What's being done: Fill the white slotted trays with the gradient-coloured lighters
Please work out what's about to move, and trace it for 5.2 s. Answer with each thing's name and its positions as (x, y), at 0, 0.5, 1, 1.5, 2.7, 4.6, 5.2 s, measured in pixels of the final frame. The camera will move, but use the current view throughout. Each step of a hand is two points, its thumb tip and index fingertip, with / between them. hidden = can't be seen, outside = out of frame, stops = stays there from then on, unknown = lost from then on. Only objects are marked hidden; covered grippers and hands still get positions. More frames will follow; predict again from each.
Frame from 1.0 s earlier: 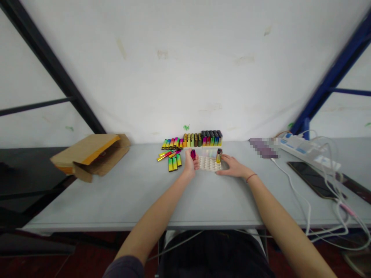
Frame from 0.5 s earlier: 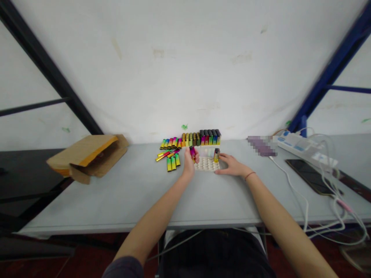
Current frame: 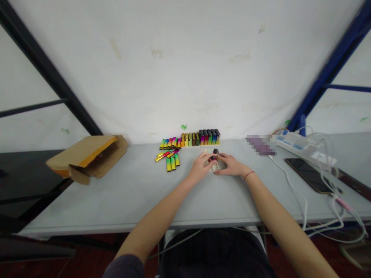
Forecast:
green-yellow gradient lighter: (177, 160) (177, 160) (180, 159) (183, 158) (189, 153) (216, 162) (216, 162)
left hand: (216, 161)/(218, 156) (216, 162)/(215, 156) (188, 152)/(188, 152) (184, 160)/(182, 160) (187, 144)/(190, 154) (218, 164)/(219, 157) (213, 162)/(218, 152)

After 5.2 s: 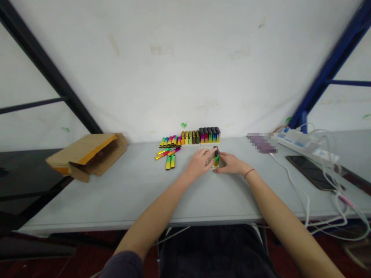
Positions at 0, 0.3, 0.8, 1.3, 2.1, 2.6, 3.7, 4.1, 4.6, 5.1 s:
green-yellow gradient lighter: (173, 161) (175, 159) (178, 155) (185, 147) (185, 148) (183, 149) (217, 161) stops
green-yellow gradient lighter: (168, 163) (168, 163) (168, 163) (168, 163) (168, 163) (168, 163) (168, 163) (168, 163) (170, 165) (181, 150)
left hand: (214, 160)/(218, 150) (186, 150)/(187, 150) (180, 156)/(179, 157) (182, 137)/(187, 145) (181, 141)/(186, 150) (180, 142)/(184, 150) (218, 164)/(218, 157) (189, 151)/(188, 152) (175, 159)/(171, 156) (187, 151)/(185, 149)

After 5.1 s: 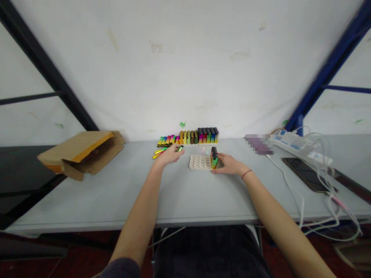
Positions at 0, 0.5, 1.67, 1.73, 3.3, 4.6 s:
green-yellow gradient lighter: (179, 150) (184, 148) (194, 150) (194, 150) (208, 152) (208, 152)
magenta-yellow gradient lighter: (171, 152) (171, 152) (171, 152) (171, 152) (178, 152) (184, 150)
left hand: (185, 151)/(182, 149) (182, 137)/(185, 149) unknown

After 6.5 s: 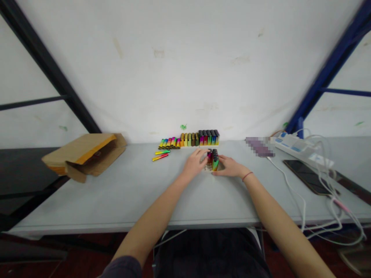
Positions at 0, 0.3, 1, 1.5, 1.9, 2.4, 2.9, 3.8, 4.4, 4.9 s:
red-yellow gradient lighter: (160, 157) (160, 157) (172, 154) (179, 150) (179, 150) (180, 151) (183, 147) (208, 159) stops
left hand: (207, 158)/(211, 153) (182, 146)/(185, 145) (177, 154)/(172, 151) (178, 141)/(180, 152) (177, 144)/(181, 152) (178, 144)/(181, 152) (185, 143)/(186, 146) (208, 161)/(208, 155) (185, 147)/(188, 143) (168, 156)/(168, 154)

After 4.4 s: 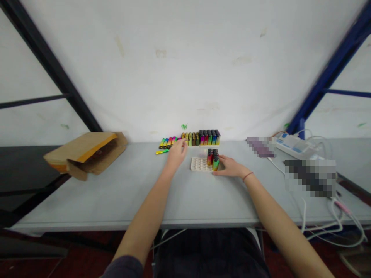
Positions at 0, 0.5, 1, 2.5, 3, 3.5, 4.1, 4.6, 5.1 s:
green-yellow gradient lighter: (162, 152) (168, 153) (177, 146) (185, 153) (197, 157) (209, 162) stops
left hand: (186, 146)/(188, 142) (169, 155)/(169, 154) (182, 142)/(181, 144) (182, 144)/(186, 154) unknown

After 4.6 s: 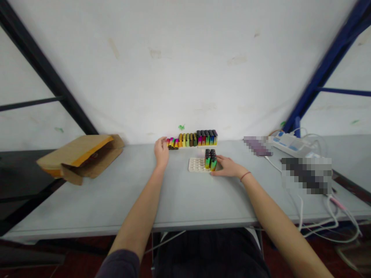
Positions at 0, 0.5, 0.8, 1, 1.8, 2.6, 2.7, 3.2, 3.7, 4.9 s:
bunch of gradient lighters: (164, 143) (165, 143) (166, 143) (166, 144) (157, 152) (168, 157) stops
red-yellow gradient lighter: hidden hidden hidden hidden (163, 153) (179, 159) (179, 158) stops
left hand: (165, 142)/(168, 138) (166, 145)/(170, 142) (166, 143)/(170, 141) (166, 144)/(169, 143) (164, 157)/(166, 154) (181, 162)/(179, 154) (181, 164)/(180, 155) (183, 162)/(183, 160) (184, 160)/(182, 162) (179, 149)/(182, 158)

